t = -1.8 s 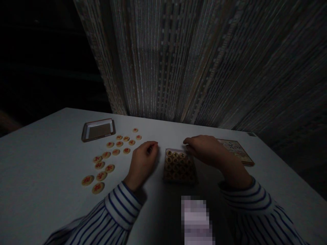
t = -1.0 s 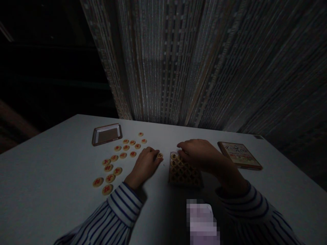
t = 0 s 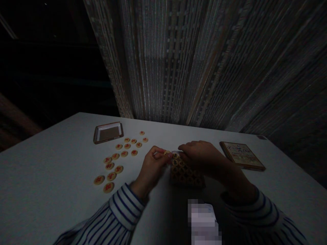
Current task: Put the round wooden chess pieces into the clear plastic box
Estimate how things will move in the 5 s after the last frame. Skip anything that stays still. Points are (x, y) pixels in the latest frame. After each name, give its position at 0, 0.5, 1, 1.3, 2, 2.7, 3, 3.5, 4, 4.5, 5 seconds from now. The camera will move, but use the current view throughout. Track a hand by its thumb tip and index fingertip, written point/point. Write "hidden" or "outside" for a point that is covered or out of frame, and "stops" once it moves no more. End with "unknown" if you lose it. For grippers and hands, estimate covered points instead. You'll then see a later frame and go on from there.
round wooden chess piece with black character: (167, 153) (170, 154) (173, 153) (174, 154) (174, 154) (180, 154) (185, 153) (193, 154) (192, 156) hidden hidden
left hand: (173, 154)/(165, 154) (170, 151)/(166, 152) (171, 151)/(170, 152) (174, 155)/(173, 155) (173, 154)/(174, 153) (170, 156)/(170, 156) (171, 161)/(171, 158) (170, 163)/(171, 158) (170, 163)/(173, 158) stops
right hand: (181, 154)/(182, 153) (177, 156)/(175, 154) (177, 155)/(174, 152) (179, 155)/(175, 154) (177, 159)/(174, 154) (182, 158)/(179, 153) (188, 155)/(186, 153) (196, 157)/(194, 155) stops

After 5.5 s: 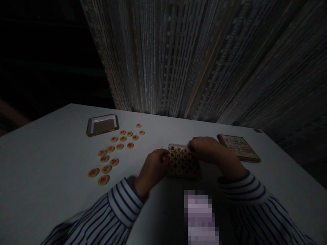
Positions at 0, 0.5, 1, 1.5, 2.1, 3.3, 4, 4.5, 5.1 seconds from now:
right hand: (193, 150)/(193, 150) (194, 150)/(193, 150) (195, 149)/(192, 150) (195, 150)/(191, 151) (194, 149)/(191, 151) (194, 150)/(191, 150) (188, 150)/(185, 150) (188, 150)/(186, 150) (196, 148)/(191, 146)

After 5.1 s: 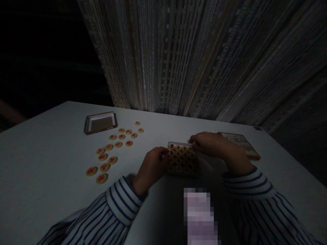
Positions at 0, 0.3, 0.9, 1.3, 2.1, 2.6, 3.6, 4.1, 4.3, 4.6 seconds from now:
right hand: (196, 145)/(191, 143) (194, 148)/(189, 149) (195, 149)/(190, 149) (195, 149)/(190, 150) (189, 148)/(187, 148) (190, 147)/(187, 147) (201, 150)/(197, 148) (200, 162)/(194, 157) stops

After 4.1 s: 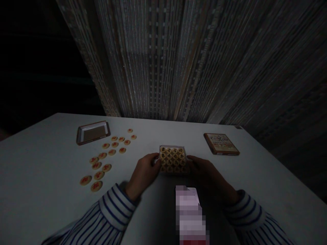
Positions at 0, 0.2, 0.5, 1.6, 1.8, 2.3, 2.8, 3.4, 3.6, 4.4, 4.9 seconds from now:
left hand: (160, 159)/(162, 155) (160, 160)/(162, 155) (160, 160)/(162, 155) (158, 156)/(160, 155) (156, 154)/(157, 156) (154, 155)/(154, 155) (152, 160)/(152, 158) (151, 162)/(151, 159) (150, 162)/(151, 159) (152, 168)/(155, 164) (150, 172)/(152, 167)
right hand: (188, 161)/(183, 158) (188, 162)/(182, 158) (187, 162)/(181, 157) (190, 160)/(186, 157) (191, 158)/(188, 162) (191, 159)/(188, 163) (191, 159)/(188, 162) (190, 160)/(188, 164) (191, 160)/(189, 166) (189, 160)/(187, 163) (191, 158)/(189, 160)

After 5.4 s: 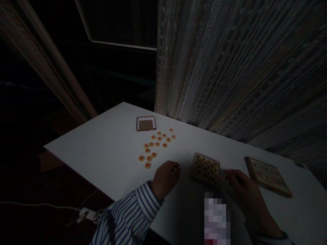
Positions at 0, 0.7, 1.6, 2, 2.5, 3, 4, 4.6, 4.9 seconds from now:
round wooden chess piece with red character: (154, 154) (154, 154) (154, 154) (155, 155) (155, 154) (154, 153) (156, 156) (159, 157) (161, 157)
left hand: (178, 169)/(180, 167) (152, 154)/(152, 151) (147, 154)/(150, 151) (147, 154)/(150, 151) (148, 155)/(151, 151) (149, 155)/(152, 151) (152, 155)/(154, 154) (158, 156)/(158, 154) (160, 157)/(159, 155)

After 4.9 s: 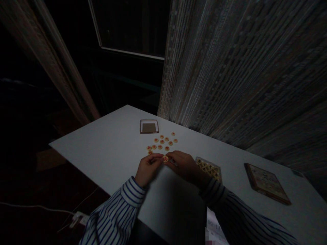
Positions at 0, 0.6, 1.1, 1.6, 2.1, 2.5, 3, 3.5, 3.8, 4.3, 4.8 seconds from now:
round wooden chess piece with red character: (166, 159) (169, 161) (171, 162) (173, 162) (175, 164) (178, 164) (180, 165) (182, 165) (185, 166) (188, 168) (192, 168)
left hand: (165, 159)/(163, 157) (168, 161)/(166, 158) (171, 162)/(168, 160) (172, 162)/(172, 160) (175, 162)/(174, 162) (178, 163)/(177, 162) (180, 164)/(179, 162) (182, 164)/(181, 162) (183, 165)/(183, 163) (188, 167)/(187, 164) (192, 168)/(191, 165)
right hand: (166, 162)/(165, 160) (169, 165)/(168, 162) (171, 165)/(171, 163) (173, 167)/(173, 164) (176, 168)/(175, 164) (178, 168)/(178, 165) (181, 169)/(179, 166) (183, 171)/(181, 166) (186, 171)/(183, 167) (190, 171)/(186, 167) (194, 172)/(190, 168)

